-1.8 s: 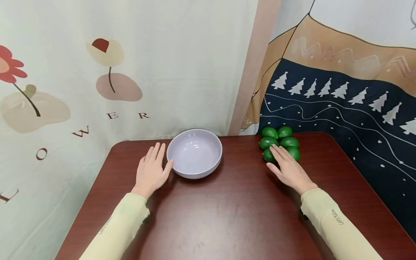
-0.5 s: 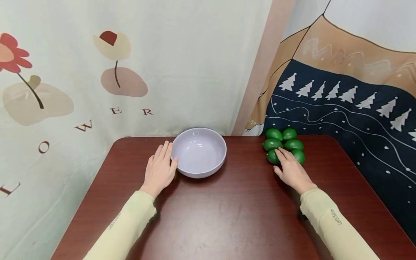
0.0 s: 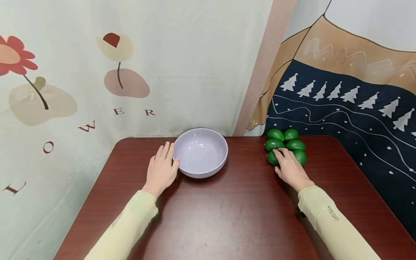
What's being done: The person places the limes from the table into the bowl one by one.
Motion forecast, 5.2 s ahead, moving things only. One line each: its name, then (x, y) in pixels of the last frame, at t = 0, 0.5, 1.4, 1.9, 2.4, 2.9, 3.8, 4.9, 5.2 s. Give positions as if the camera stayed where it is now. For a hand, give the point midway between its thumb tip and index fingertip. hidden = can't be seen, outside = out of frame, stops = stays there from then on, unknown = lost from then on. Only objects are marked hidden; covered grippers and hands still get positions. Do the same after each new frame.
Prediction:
green lime: (274, 157) (273, 159) (269, 158) (264, 156) (258, 155) (251, 154) (238, 154) (220, 153) (217, 153)
right hand: (270, 158) (269, 158) (264, 157) (259, 155) (253, 154) (245, 153) (233, 153) (215, 153) (212, 153)

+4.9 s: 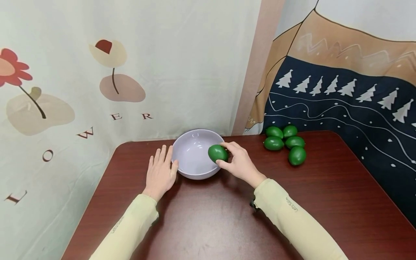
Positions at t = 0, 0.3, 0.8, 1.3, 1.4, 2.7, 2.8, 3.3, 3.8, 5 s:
green lime: (218, 154) (215, 153) (209, 155) (203, 157) (202, 158) (196, 163) (197, 164) (197, 165) (196, 166) (198, 169)
right hand: (212, 154) (209, 154) (203, 155) (197, 157) (196, 157) (190, 164) (190, 164) (192, 167) (192, 167) (190, 163)

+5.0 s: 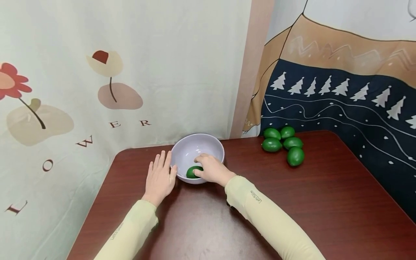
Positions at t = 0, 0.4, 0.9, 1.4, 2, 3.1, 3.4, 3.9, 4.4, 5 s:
right hand: (188, 167) (189, 164) (197, 159) (210, 152) (227, 147) (263, 145) (270, 144) (278, 145) (286, 147) (289, 149)

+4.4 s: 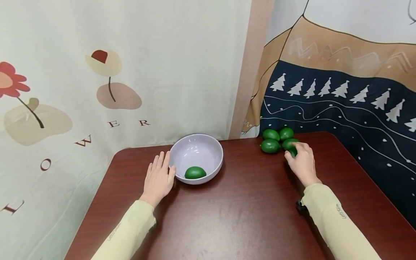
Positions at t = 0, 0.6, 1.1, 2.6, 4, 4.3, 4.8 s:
green lime: (295, 156) (295, 156) (293, 157) (284, 153) (266, 148) (262, 147) (256, 146)
right hand: (285, 148) (288, 150) (288, 151) (279, 146) (261, 141) (256, 140) (249, 140)

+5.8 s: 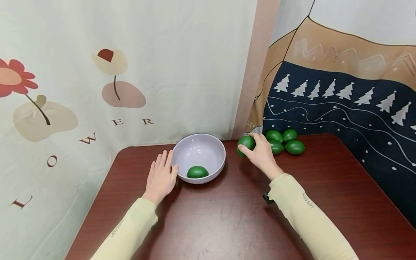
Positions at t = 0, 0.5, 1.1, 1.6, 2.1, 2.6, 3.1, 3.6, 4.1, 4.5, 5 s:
green lime: (246, 146) (240, 147) (232, 149) (226, 150) (220, 151) (214, 152) (210, 155) (209, 157) (208, 159) stops
right hand: (238, 140) (231, 142) (224, 144) (217, 146) (212, 147) (206, 148) (200, 152) (199, 156) (198, 158) (199, 161) (200, 164)

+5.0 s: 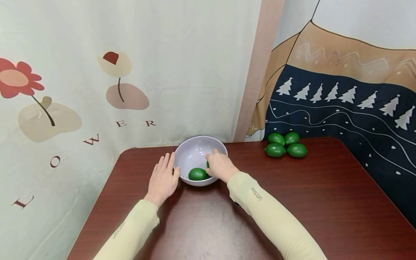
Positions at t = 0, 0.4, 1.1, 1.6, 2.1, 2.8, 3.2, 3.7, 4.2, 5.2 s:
right hand: (202, 165) (203, 166) (203, 164) (202, 163) (204, 159) (213, 154) (219, 152) (229, 149) (237, 148) (258, 146)

